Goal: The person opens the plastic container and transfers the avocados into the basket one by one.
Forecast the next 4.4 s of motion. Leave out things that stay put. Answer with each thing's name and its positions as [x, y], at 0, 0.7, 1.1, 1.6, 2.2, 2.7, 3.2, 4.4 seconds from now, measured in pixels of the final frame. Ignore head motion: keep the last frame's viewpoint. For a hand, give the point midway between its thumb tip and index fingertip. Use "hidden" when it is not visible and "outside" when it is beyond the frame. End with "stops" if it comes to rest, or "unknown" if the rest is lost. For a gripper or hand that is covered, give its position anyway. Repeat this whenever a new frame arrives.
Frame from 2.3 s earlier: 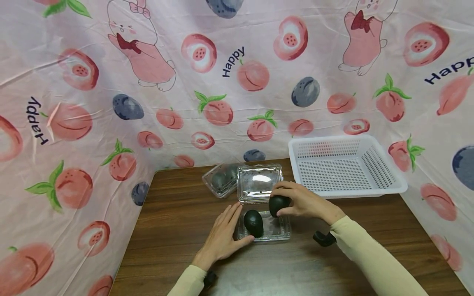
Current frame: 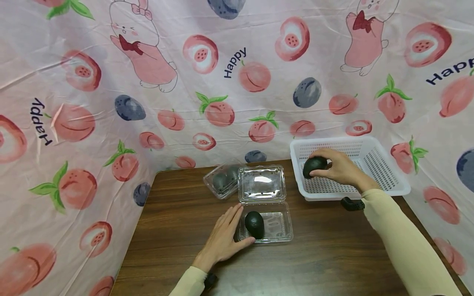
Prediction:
dark green avocado: [315, 167] [317, 159] [319, 157] [318, 159] [314, 159] [311, 163] [310, 165] [312, 166]
right hand: [301, 167] [305, 159] [306, 156] [305, 157] [301, 157] [298, 162] stops

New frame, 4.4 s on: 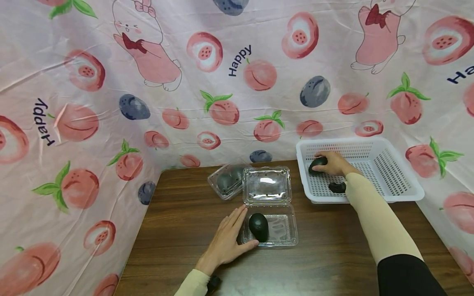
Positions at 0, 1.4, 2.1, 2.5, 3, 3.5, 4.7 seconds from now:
right hand: [305, 163] [310, 160] [312, 162] [311, 168] [303, 175] [293, 184] [265, 211]

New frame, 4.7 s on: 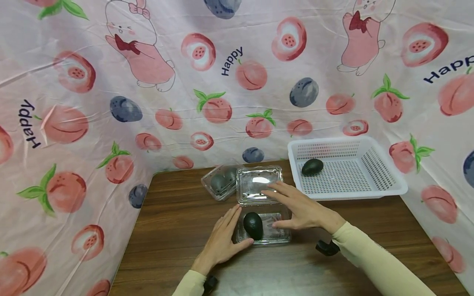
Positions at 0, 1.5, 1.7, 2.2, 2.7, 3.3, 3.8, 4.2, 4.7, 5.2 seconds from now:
dark green avocado: [253, 225] [253, 225] [253, 225] [253, 227] [256, 227] [260, 226] [260, 225] [260, 224] [262, 222] [263, 219]
right hand: [259, 208] [242, 224] [242, 225] [242, 227] [243, 228] [245, 228] [245, 227] [245, 226] [247, 224] [249, 222]

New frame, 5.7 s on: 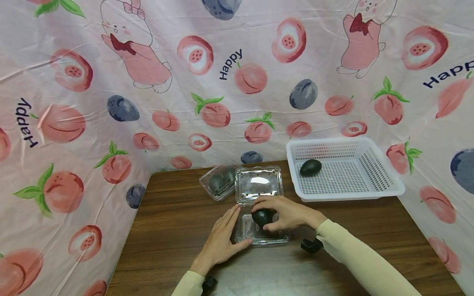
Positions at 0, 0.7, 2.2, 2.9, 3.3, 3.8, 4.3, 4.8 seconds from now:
dark green avocado: [263, 217] [265, 212] [279, 201] [289, 193] [295, 188] [301, 181] [307, 177] [315, 172]
right hand: [249, 219] [253, 215] [267, 205] [277, 195] [282, 191] [289, 184] [295, 180] [302, 174]

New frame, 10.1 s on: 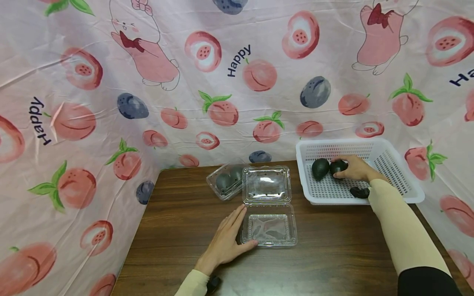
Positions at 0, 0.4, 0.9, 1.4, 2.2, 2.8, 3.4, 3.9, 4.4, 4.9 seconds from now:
right hand: [323, 169] [323, 169] [323, 168] [323, 166] [323, 161] [324, 164] [321, 174] [313, 185] [305, 197] [302, 210]

